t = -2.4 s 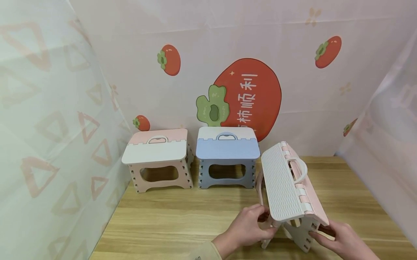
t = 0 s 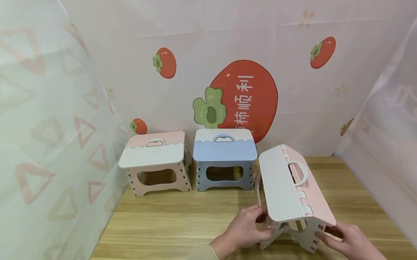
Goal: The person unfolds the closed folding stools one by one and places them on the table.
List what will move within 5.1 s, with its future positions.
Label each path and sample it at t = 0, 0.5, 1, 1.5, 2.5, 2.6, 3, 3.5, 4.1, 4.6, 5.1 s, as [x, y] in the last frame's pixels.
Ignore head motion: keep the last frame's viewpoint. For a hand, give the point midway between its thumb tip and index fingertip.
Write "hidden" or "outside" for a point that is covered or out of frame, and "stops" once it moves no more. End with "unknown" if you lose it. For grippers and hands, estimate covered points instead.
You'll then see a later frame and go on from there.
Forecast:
left hand: [271, 224] [271, 224] [271, 223] [270, 223] [261, 207] [258, 199] [265, 187] [282, 185] [284, 187] stops
right hand: [315, 230] [316, 229] [317, 229] [318, 229] [331, 220] [334, 213] [330, 200] [315, 192] [309, 192] [309, 195] [309, 198]

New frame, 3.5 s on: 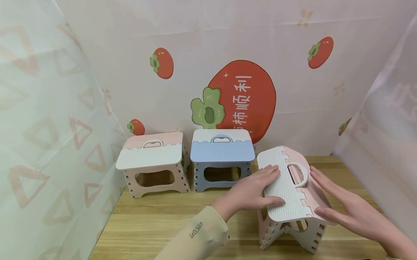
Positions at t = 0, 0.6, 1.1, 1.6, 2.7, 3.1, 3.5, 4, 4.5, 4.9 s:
pink and white folding stool: [293, 198] [293, 199] [294, 200] [294, 200] [295, 201] [295, 200] [296, 202] [296, 202] [298, 202] [306, 201]
right hand: [313, 194] [308, 193] [308, 196] [307, 199] [306, 200] [305, 199] [305, 200] [301, 212] [288, 223] [304, 221]

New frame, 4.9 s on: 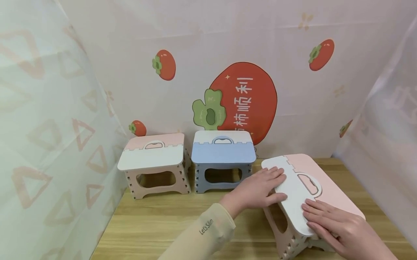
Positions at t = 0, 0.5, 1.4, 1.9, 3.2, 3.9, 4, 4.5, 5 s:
pink and white folding stool: [308, 203] [311, 199] [310, 193] [308, 187] [301, 174] [296, 169] [295, 168] [292, 165] [290, 162]
right hand: [305, 222] [318, 218] [323, 212] [325, 201] [324, 182] [319, 174] [318, 172] [313, 167] [311, 164]

